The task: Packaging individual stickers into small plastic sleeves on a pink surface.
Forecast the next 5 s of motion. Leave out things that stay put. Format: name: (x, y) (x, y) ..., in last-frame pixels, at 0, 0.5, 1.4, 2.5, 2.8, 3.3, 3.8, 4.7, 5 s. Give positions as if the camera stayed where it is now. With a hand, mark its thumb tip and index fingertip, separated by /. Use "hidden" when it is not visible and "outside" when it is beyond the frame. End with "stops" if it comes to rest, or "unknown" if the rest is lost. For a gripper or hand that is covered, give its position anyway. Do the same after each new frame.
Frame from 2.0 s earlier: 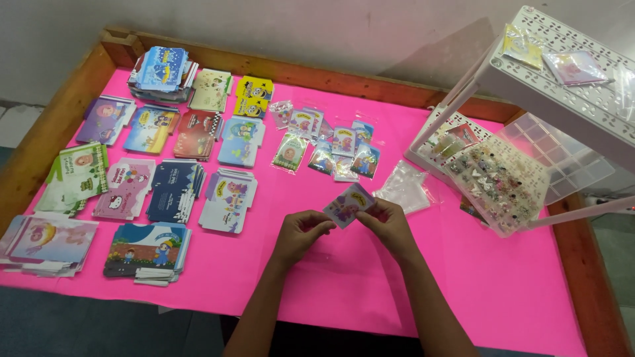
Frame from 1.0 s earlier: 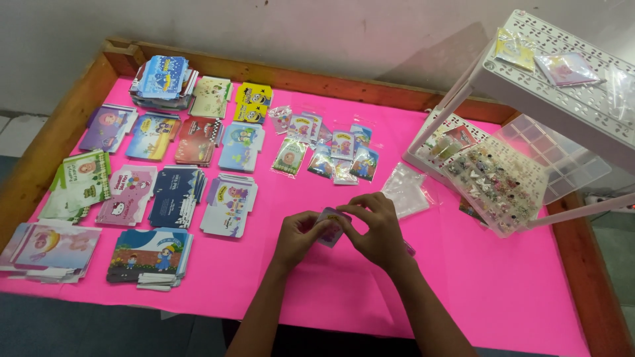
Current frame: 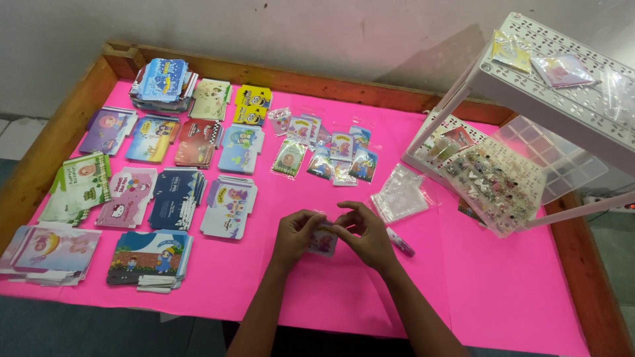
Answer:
purple cartoon packet in clear sleeve: (321, 239) (329, 228) (361, 158) stops
lavender cartoon paper envelope cutout: (227, 209) (227, 209) (227, 209) (222, 206) (222, 204) (310, 231) (324, 227) (340, 247) (321, 233)
left hand: (323, 216)/(327, 218) (323, 217)/(324, 205) (326, 220)/(331, 218) (244, 212)/(242, 213) (237, 211)/(231, 206) (309, 244)/(309, 245) (314, 254)/(312, 253) (301, 233)/(304, 228) (305, 237)/(303, 240)
right hand: (332, 229)/(338, 204) (343, 219)/(342, 213) (356, 178)/(356, 164) (326, 235)/(323, 230) (326, 235)/(323, 231) (333, 246)/(333, 243) (328, 257)/(327, 248) (349, 232)/(338, 228) (326, 234)/(328, 214)

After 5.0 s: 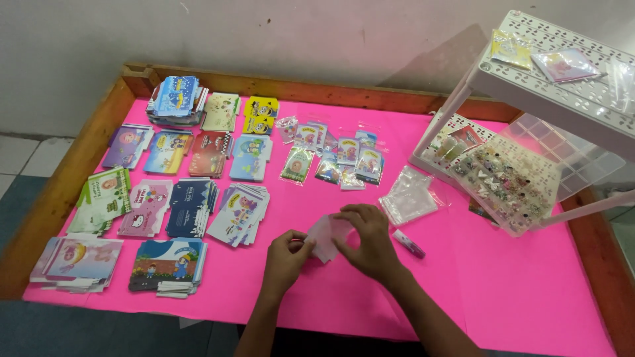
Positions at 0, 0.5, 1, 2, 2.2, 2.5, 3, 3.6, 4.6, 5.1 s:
lavender cartoon paper envelope cutout: (328, 236) (330, 227) (327, 222) (326, 221) (326, 221) (326, 222) (326, 223) (326, 224) (335, 228) (337, 237)
left hand: (313, 240)/(312, 243) (313, 240)/(304, 244) (318, 246)/(315, 246) (317, 242)/(314, 236) (317, 242)/(314, 235) (317, 242)/(313, 235) (317, 243)/(313, 236) (317, 242)/(313, 237) (332, 254)/(330, 249) (332, 264)/(330, 250)
right hand: (334, 237)/(335, 218) (332, 252)/(334, 253) (336, 248)/(337, 245) (338, 246)/(337, 241) (338, 247)/(337, 242) (327, 244)/(336, 240) (332, 246)/(344, 239) (340, 260)/(337, 253) (344, 262)/(335, 252) (349, 254)/(344, 245)

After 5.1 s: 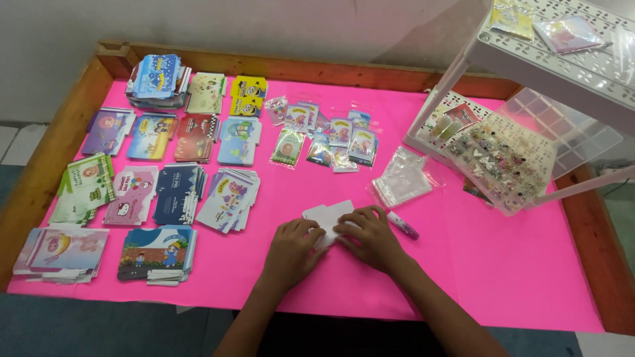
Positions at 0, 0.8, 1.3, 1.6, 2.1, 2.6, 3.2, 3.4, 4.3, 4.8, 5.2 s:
left hand: (324, 248)/(322, 234) (323, 241)/(321, 235) (316, 236)/(311, 236) (321, 231)/(310, 231) (319, 229)/(313, 213) (323, 229)/(300, 201) (332, 253)/(327, 231) (332, 251)/(325, 231) (320, 248)/(311, 233) (326, 252)/(319, 229) (314, 241)/(315, 231)
right hand: (341, 238)/(336, 229) (333, 238)/(332, 234) (334, 234)/(333, 231) (331, 231)/(331, 229) (330, 230)/(330, 224) (330, 230)/(337, 218) (332, 227)/(339, 220) (333, 227)/(338, 220) (335, 228)/(338, 219) (331, 229)/(337, 219) (336, 224)/(337, 221)

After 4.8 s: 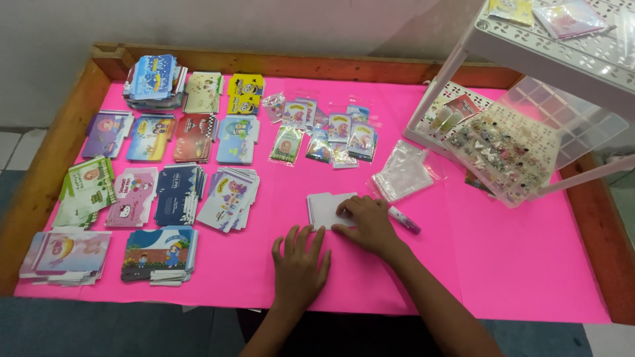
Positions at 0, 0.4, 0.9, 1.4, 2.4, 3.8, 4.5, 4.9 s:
lavender cartoon paper envelope cutout: (331, 210) (330, 212) (328, 208) (322, 207) (323, 207) (314, 216) stops
left hand: (328, 251)/(321, 228) (316, 240)/(317, 230) (317, 227)/(315, 218) (322, 228)/(319, 223) (317, 230)/(327, 225) (311, 233)/(310, 230) stops
right hand: (333, 227)/(340, 217) (338, 223)/(339, 219) (351, 206)/(356, 196) (342, 207)/(346, 198) (338, 216)/(344, 199) (325, 234)/(319, 223) stops

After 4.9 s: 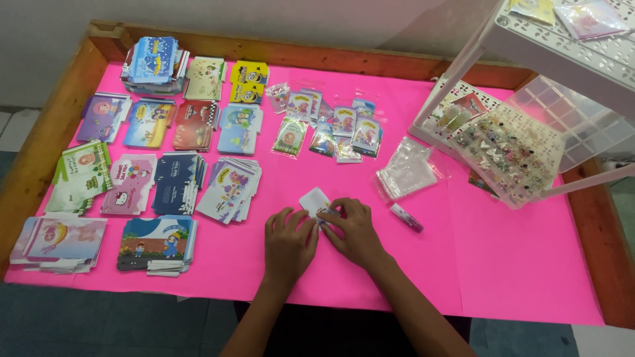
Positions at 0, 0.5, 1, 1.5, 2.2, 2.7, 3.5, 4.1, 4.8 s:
lavender cartoon paper envelope cutout: (316, 206) (316, 207) (315, 207) (320, 211) (321, 209) (322, 210) (320, 207) (330, 200) (331, 201)
left hand: (314, 227)/(313, 222) (315, 227)/(312, 222) (313, 225)/(312, 221) (318, 213)/(319, 193) (326, 217)/(319, 191) (323, 215)/(319, 192) (326, 217)/(307, 181) (320, 202)/(319, 205) (322, 204)/(322, 206)
right hand: (324, 227)/(320, 217) (317, 220)/(320, 196) (325, 215)/(324, 196) (328, 217)/(323, 196) (325, 229)/(330, 200) (329, 236)/(334, 207) (330, 211)/(334, 197) (344, 206)/(341, 193) (344, 205)/(340, 203)

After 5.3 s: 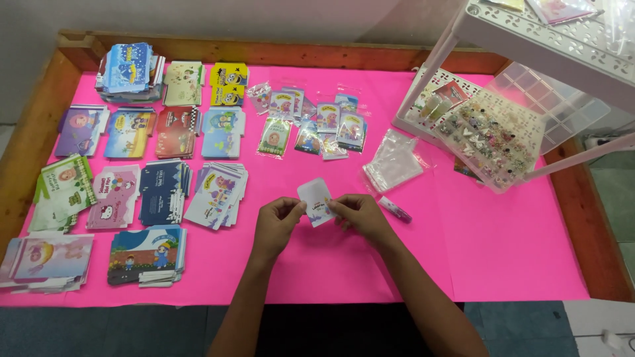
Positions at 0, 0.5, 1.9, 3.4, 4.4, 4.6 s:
lavender cartoon paper envelope cutout: (316, 202) (310, 213) (312, 201) (330, 214) (321, 199) (318, 198)
purple and white glue stick: (395, 209) (395, 209) (395, 209) (395, 209) (338, 202) (337, 198)
left hand: (306, 206)/(308, 206) (318, 201)/(315, 203) (318, 216)/(313, 219) (320, 227)/(319, 215) (316, 208)/(313, 204) (319, 226)/(315, 222)
right hand: (330, 205)/(329, 208) (324, 215)/(324, 217) (334, 211)/(333, 218) (339, 229)/(334, 205) (329, 211)/(334, 198) (328, 208)/(334, 195)

